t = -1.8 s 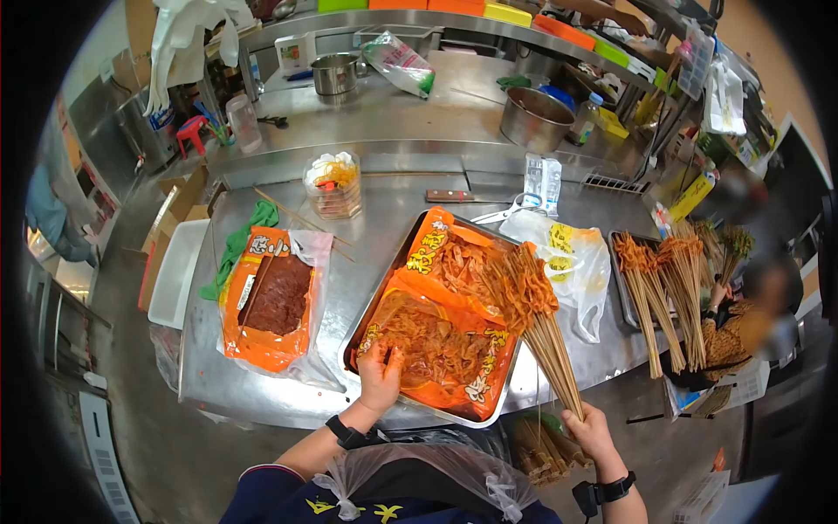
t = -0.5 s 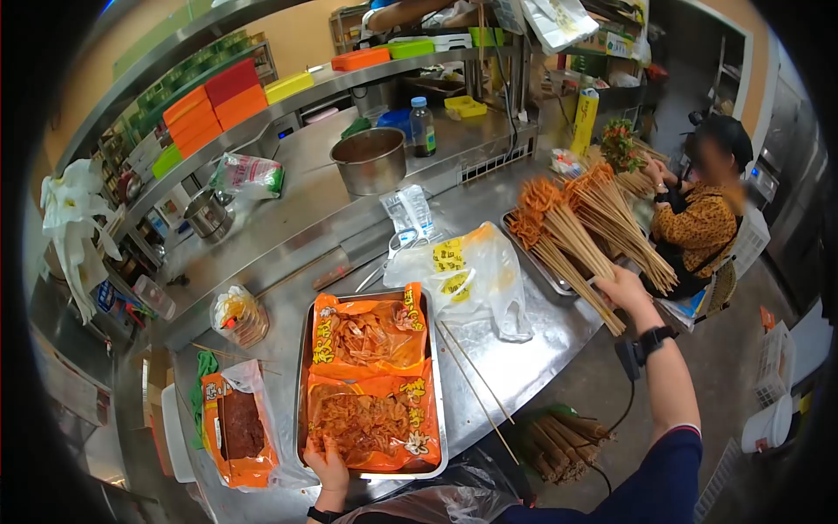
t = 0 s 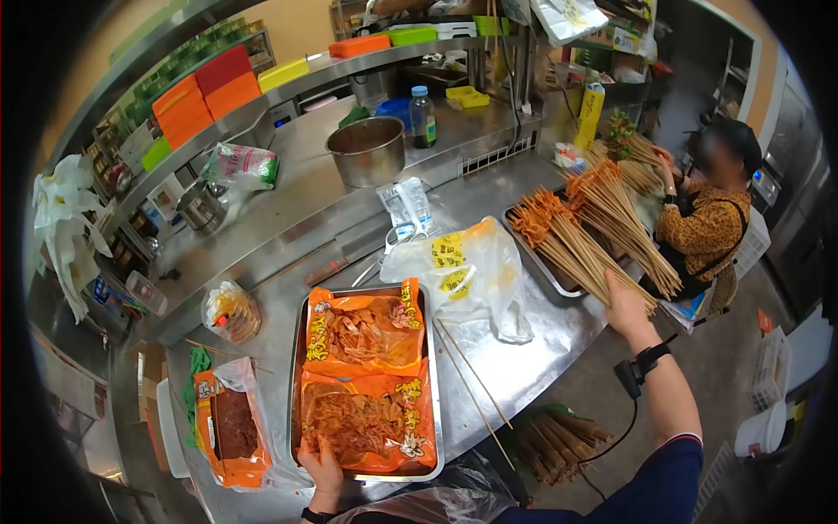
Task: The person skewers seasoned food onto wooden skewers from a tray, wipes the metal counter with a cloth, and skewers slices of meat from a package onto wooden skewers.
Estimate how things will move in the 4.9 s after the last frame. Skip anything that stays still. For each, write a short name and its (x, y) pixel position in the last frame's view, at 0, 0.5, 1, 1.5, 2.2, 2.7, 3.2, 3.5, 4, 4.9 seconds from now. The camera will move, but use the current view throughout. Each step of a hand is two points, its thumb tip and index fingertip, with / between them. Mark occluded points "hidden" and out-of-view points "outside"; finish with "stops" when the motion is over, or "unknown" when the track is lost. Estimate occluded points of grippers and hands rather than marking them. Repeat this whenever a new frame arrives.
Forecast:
pair of bare wooden skewers: (473, 384) (473, 384) (473, 384) (473, 384) (473, 384) (470, 377) (481, 361) (490, 365) (502, 384) (470, 382)
left hand: (319, 432)/(317, 428) (324, 435)/(323, 426) (340, 437)/(336, 435) (349, 437)/(340, 434) (350, 440)/(342, 433) (353, 436)/(343, 431) (350, 437)/(343, 434) (349, 437)/(341, 435) (351, 439)/(341, 435) (343, 436)/(337, 439)
right hand: (610, 299)/(609, 265) (612, 305)/(623, 275) (531, 506)/(539, 498) unknown

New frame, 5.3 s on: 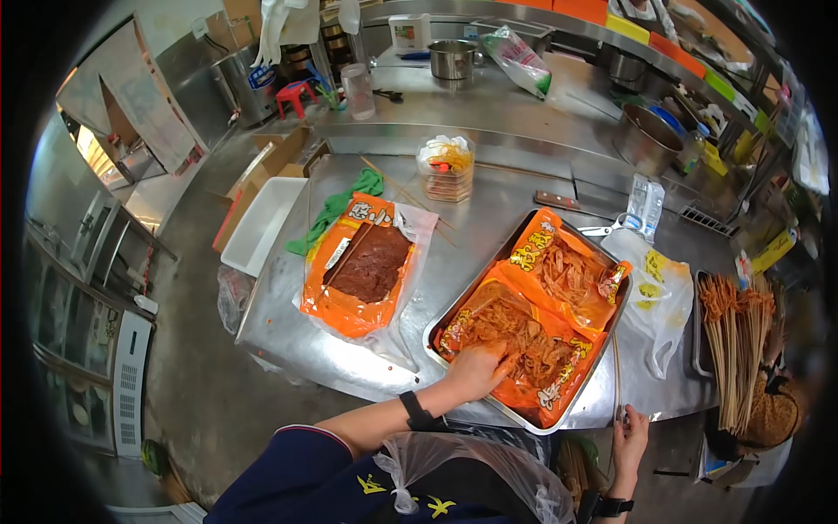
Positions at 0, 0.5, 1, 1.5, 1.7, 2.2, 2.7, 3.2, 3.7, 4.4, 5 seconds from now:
metal tray with orange packs of seasoned food: (529, 316) (529, 316) (529, 316) (524, 305) (518, 294) stops
pair of bare wooden skewers: (617, 380) (633, 367) (643, 387) (643, 387) (643, 387) (638, 351) (627, 328) (638, 342) stops
left hand: (514, 358)/(499, 354) (516, 357)/(499, 356) (513, 356)/(502, 349) (502, 348)/(496, 337) (496, 343)/(490, 332) (498, 341)/(491, 332) (467, 300)/(465, 302) (212, 331)/(219, 337) (222, 337)/(225, 341) (216, 370)/(218, 373) (220, 396)/(223, 400)
right hand: (618, 423)/(627, 406) (636, 411)/(640, 399) (569, 387)/(568, 377) (564, 389)/(575, 392) (601, 384)/(614, 370) (653, 378)/(651, 373) (652, 361)/(652, 351) (449, 459)/(443, 439) (275, 383)/(279, 367) (268, 210)/(272, 216) (319, 202)/(329, 213)

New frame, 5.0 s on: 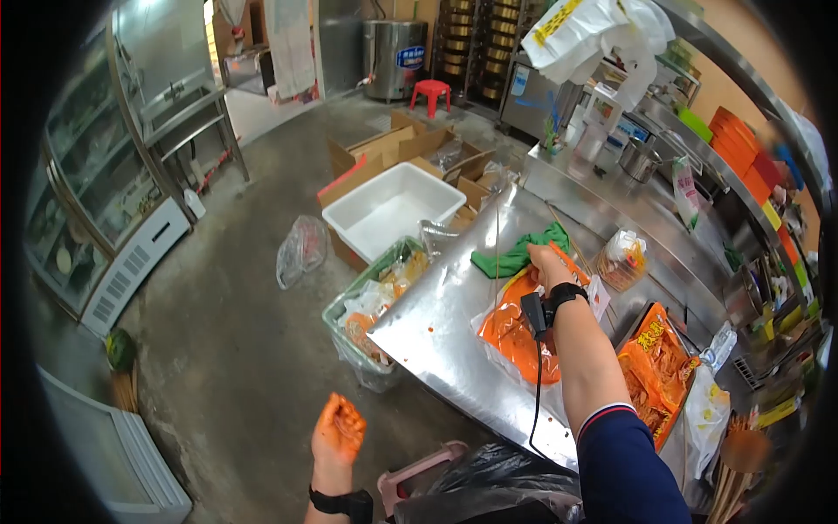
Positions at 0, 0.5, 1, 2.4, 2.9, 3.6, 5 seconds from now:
green cloth: (521, 252) (607, 195) hidden (647, 481) (655, 506) (649, 481) (649, 470)
left hand: (327, 391)/(334, 399) (362, 375)/(369, 385) (448, 311)/(454, 322) (576, 360)/(583, 371) (566, 373)/(572, 381) (567, 379)/(573, 387) (540, 373)/(548, 381)
right hand: (528, 235)/(527, 250) (663, 159)/(657, 155) unknown

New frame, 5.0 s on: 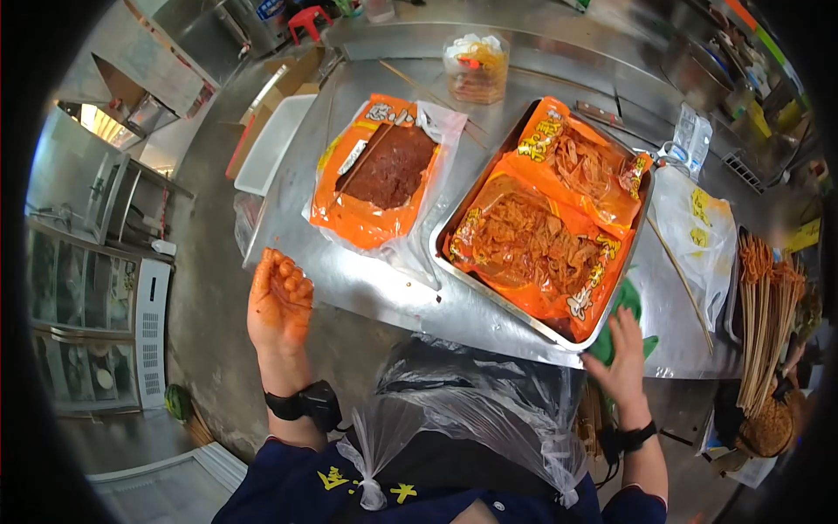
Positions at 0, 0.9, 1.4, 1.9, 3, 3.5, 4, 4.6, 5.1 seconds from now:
green cloth: (622, 327) (474, 315) (420, 303) (301, 345) (388, 308) (351, 290) (276, 249) (274, 269) (292, 268)
left hand: (266, 251)/(277, 255) (235, 290)/(242, 292) (225, 298)/(232, 300) (179, 337)/(185, 338) (210, 306)/(216, 307) (207, 314)/(212, 314) (196, 333)/(200, 333) (176, 313)/(181, 314) (190, 307)/(194, 309)
right hand: (595, 352)/(614, 314) (449, 339)/(438, 301) (393, 317)/(379, 292) (286, 339)/(267, 321) (374, 332)/(363, 287) (323, 310)/(314, 262) (257, 229)/(259, 201) (272, 288)/(253, 270) (277, 283)/(262, 255)

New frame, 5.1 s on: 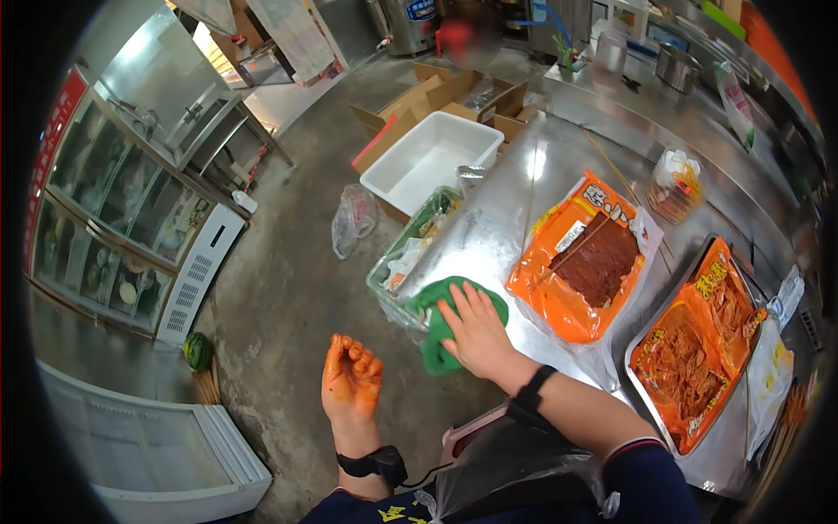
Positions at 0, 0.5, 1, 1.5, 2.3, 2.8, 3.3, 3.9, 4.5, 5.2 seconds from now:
metal tray with orange packs of seasoned food: (695, 341) (695, 341) (695, 341) (695, 341) (695, 341) (702, 350) (705, 375) (701, 361) (693, 369) (614, 305)
green cloth: (452, 318) (468, 217) (446, 328) (601, 425) (733, 432) (734, 440) stops
left hand: (333, 337)/(342, 343) (308, 353)/(316, 357) (359, 320)/(370, 329) (470, 324)/(486, 336) (696, 330)/(696, 341) (702, 348)/(698, 359) (711, 360)/(707, 369) (708, 366)/(705, 374) (702, 361)/(697, 370) (588, 404)/(593, 390)
right hand: (449, 339)/(443, 303) (445, 215)/(459, 194) (459, 357)/(445, 330) (627, 455)/(638, 425) (742, 446)/(760, 433) (703, 448)/(710, 428) (712, 465)/(713, 451) (700, 453)/(699, 437) (684, 460)/(680, 443) (667, 433)/(661, 403)

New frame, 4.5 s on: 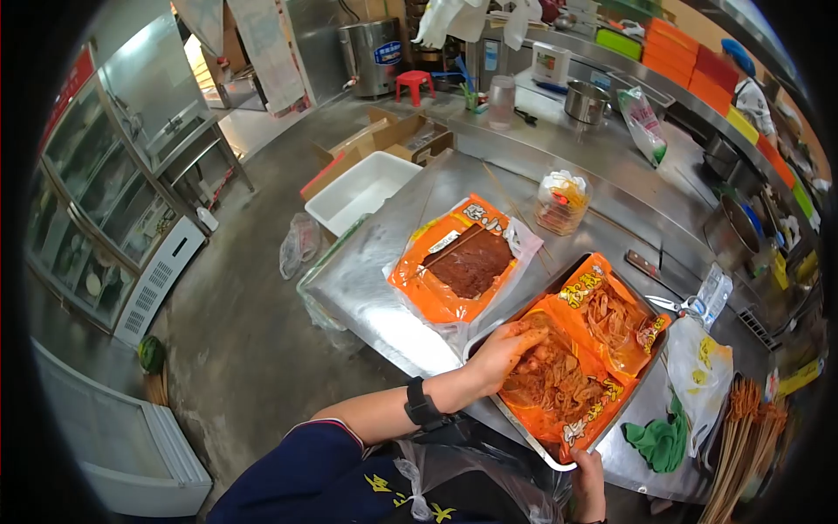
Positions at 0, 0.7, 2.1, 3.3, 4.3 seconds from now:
metal tray with orange packs of seasoned food: (574, 356) (457, 278) (430, 254) stops
orange package of sliced meat: (458, 262) hidden (563, 299) (605, 373) (584, 372)
single wooden skewer: (448, 250) hidden hidden (587, 396) (570, 298)
left hand: (543, 326)/(541, 336) (381, 317)/(385, 307) (393, 283)/(394, 276) (568, 358)/(567, 359) (560, 349)/(559, 352)
right hand: (577, 447)/(574, 432) (507, 390)/(506, 366) (605, 339)/(624, 327) (601, 428)/(607, 421) (614, 424)/(627, 413)

